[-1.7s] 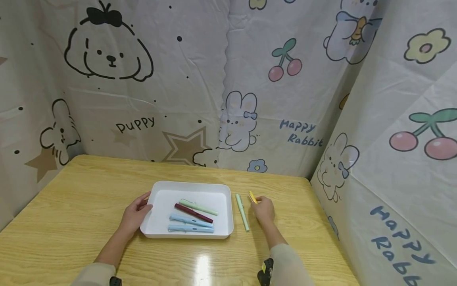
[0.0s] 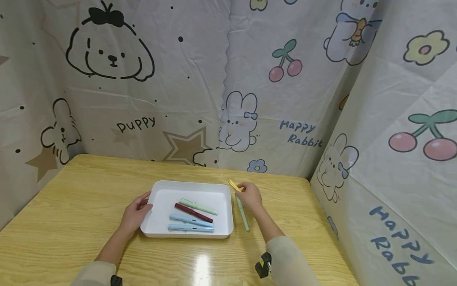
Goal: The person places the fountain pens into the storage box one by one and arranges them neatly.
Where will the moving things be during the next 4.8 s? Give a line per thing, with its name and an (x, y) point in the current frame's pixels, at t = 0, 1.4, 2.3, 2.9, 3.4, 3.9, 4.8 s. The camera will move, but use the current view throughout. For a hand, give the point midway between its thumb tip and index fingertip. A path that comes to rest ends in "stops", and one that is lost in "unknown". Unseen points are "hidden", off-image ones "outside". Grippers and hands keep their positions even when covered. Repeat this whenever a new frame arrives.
yellow fountain pen: (241, 191) (227, 194) (209, 196) (205, 197) stops
right hand: (236, 188) (223, 192) (206, 194) (201, 195) stops

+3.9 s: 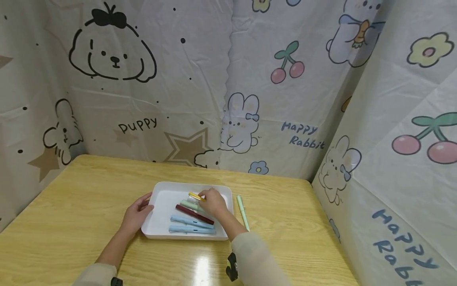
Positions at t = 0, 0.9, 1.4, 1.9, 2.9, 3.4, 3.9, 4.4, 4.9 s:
right hand: (200, 197) (200, 198) (196, 200) (195, 201) (196, 198) (200, 194) (209, 191) (220, 189) (233, 189)

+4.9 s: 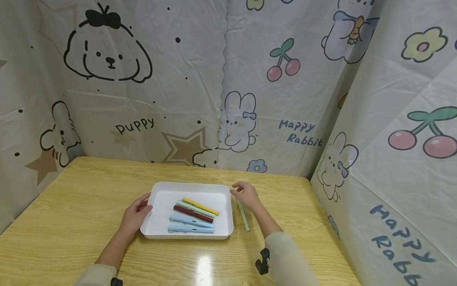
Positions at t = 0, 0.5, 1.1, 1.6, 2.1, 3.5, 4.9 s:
light green fountain pen: (243, 213) (243, 213) (243, 213) (243, 212) (244, 211) (248, 201) (243, 195)
right hand: (231, 187) (239, 192) (242, 199) (239, 201) (239, 202) (243, 197) (238, 193)

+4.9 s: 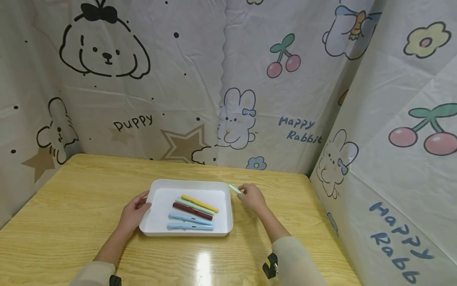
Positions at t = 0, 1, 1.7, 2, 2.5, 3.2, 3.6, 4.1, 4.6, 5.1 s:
light green fountain pen: (243, 194) (236, 191) (230, 191) (226, 190) (222, 191) (213, 192) (207, 193) (200, 196) stops
right hand: (237, 190) (230, 188) (225, 188) (221, 187) (216, 188) (208, 189) (202, 191) (196, 193) stops

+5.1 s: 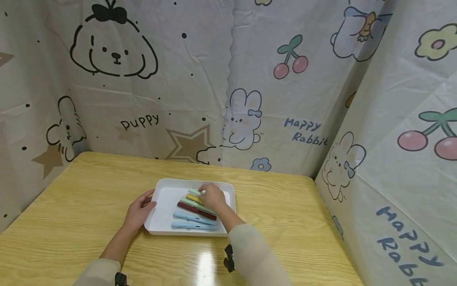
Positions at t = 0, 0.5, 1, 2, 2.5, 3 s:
right hand: (200, 193) (199, 193) (199, 193) (200, 194) (203, 190) (206, 186)

